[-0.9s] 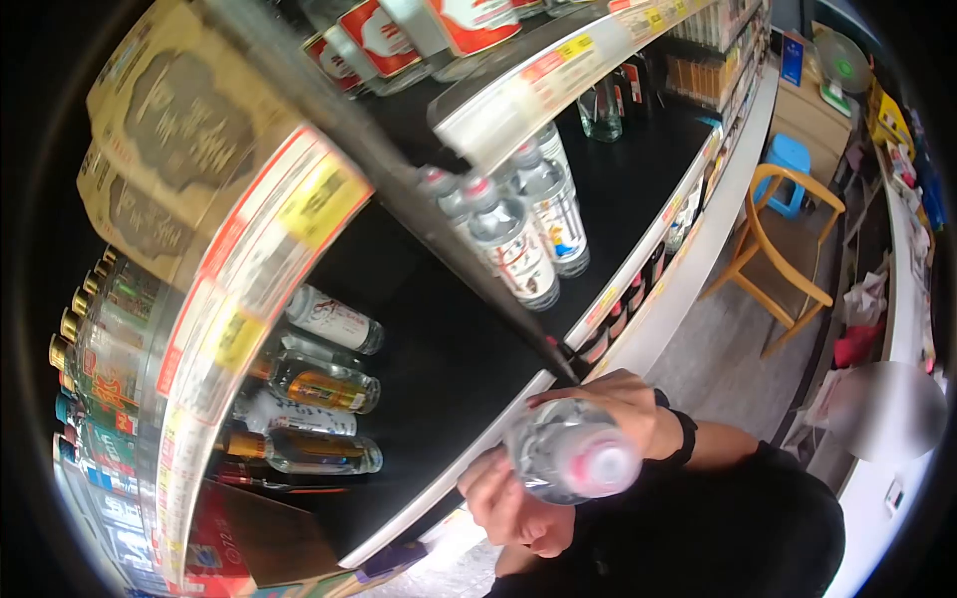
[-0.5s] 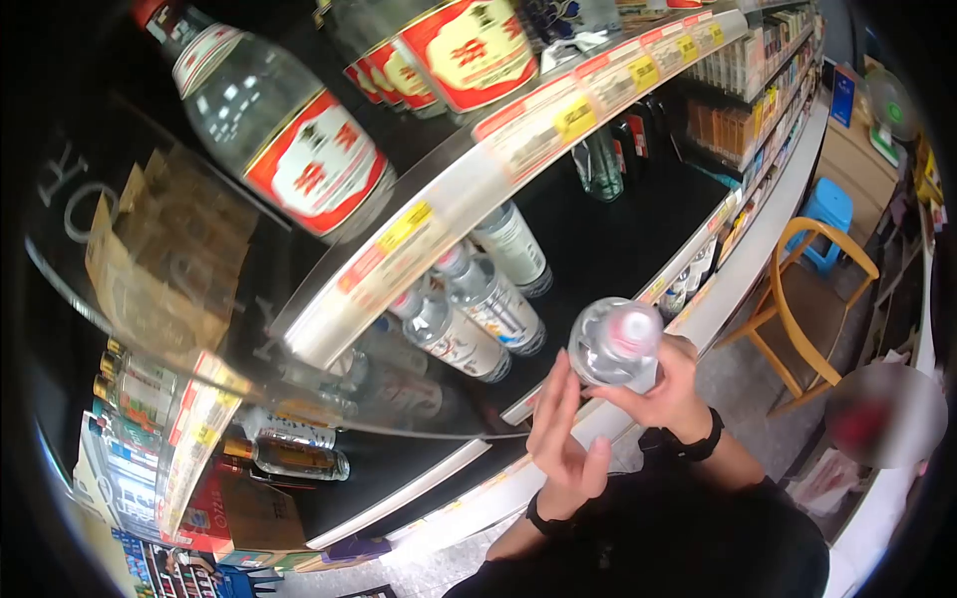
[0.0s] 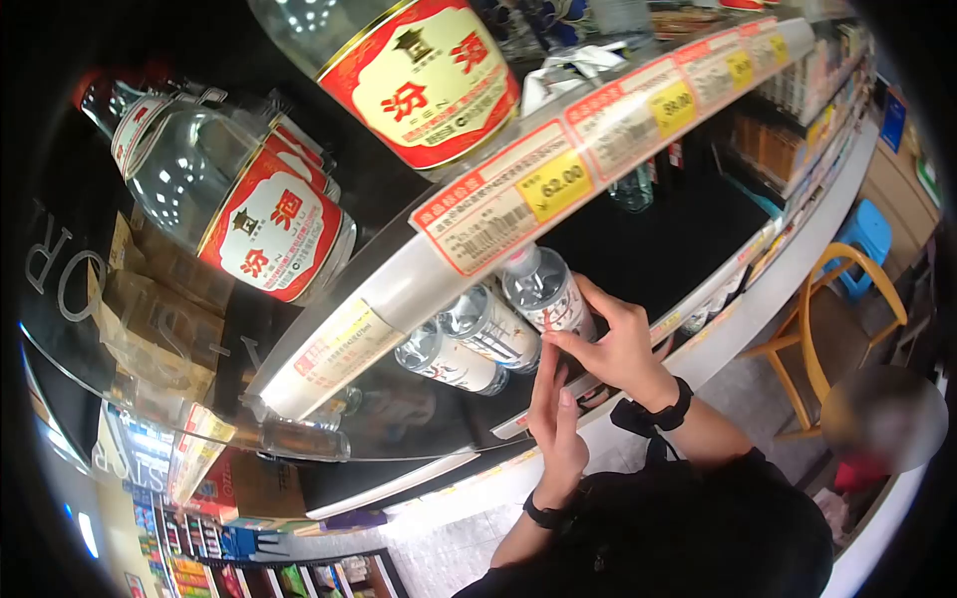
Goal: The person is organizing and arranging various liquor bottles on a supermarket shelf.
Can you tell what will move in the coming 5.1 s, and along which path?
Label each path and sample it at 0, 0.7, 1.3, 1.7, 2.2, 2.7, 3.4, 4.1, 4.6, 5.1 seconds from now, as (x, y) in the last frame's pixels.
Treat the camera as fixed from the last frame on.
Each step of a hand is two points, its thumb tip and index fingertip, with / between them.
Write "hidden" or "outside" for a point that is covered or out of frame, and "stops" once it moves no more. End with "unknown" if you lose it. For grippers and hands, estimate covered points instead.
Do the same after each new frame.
clear liquor bottle with gold cap and iridescent label: (302, 440) (302, 440) (302, 440) (302, 440) (299, 428) (301, 448) (413, 572) (710, 459) (668, 333) (633, 235)
left hand: (566, 387)/(551, 344) (577, 393)/(565, 368) (471, 474)/(480, 474) (355, 502)/(366, 504) (333, 503)/(346, 505) (340, 496)/(348, 490) (412, 517)/(411, 488) (633, 499)/(635, 440) (625, 426)/(614, 351) (625, 349)/(607, 296)
right hand: (551, 332)/(570, 272) (558, 333)/(572, 285) (456, 491)/(459, 484) (314, 473)/(309, 433) (310, 453)/(303, 418) (302, 464)/(297, 435) (407, 570)/(383, 549) (652, 473)/(722, 418) (615, 349)/(657, 290) (604, 266)/(624, 209)

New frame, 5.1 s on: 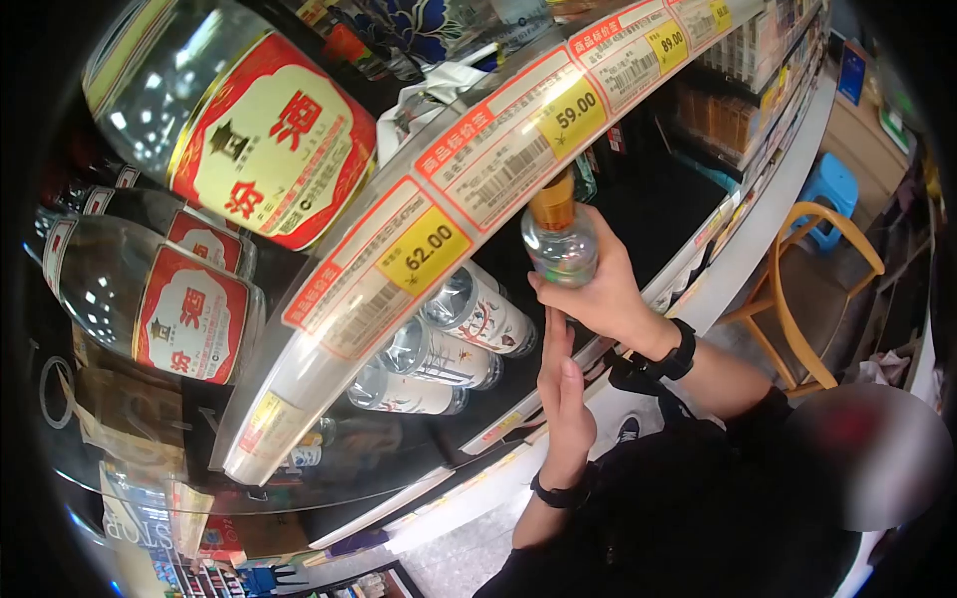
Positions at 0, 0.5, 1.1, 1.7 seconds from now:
clear liquor bottle with gold cap and iridescent label: (561, 242) (538, 244) (533, 251) hidden
left hand: (564, 367)/(543, 309) (544, 344)/(542, 297) (504, 276)/(506, 249) (504, 289)/(511, 262)
right hand: (532, 280)/(548, 215) (532, 297)/(554, 210) (523, 269)/(530, 219) (483, 233)/(492, 219)

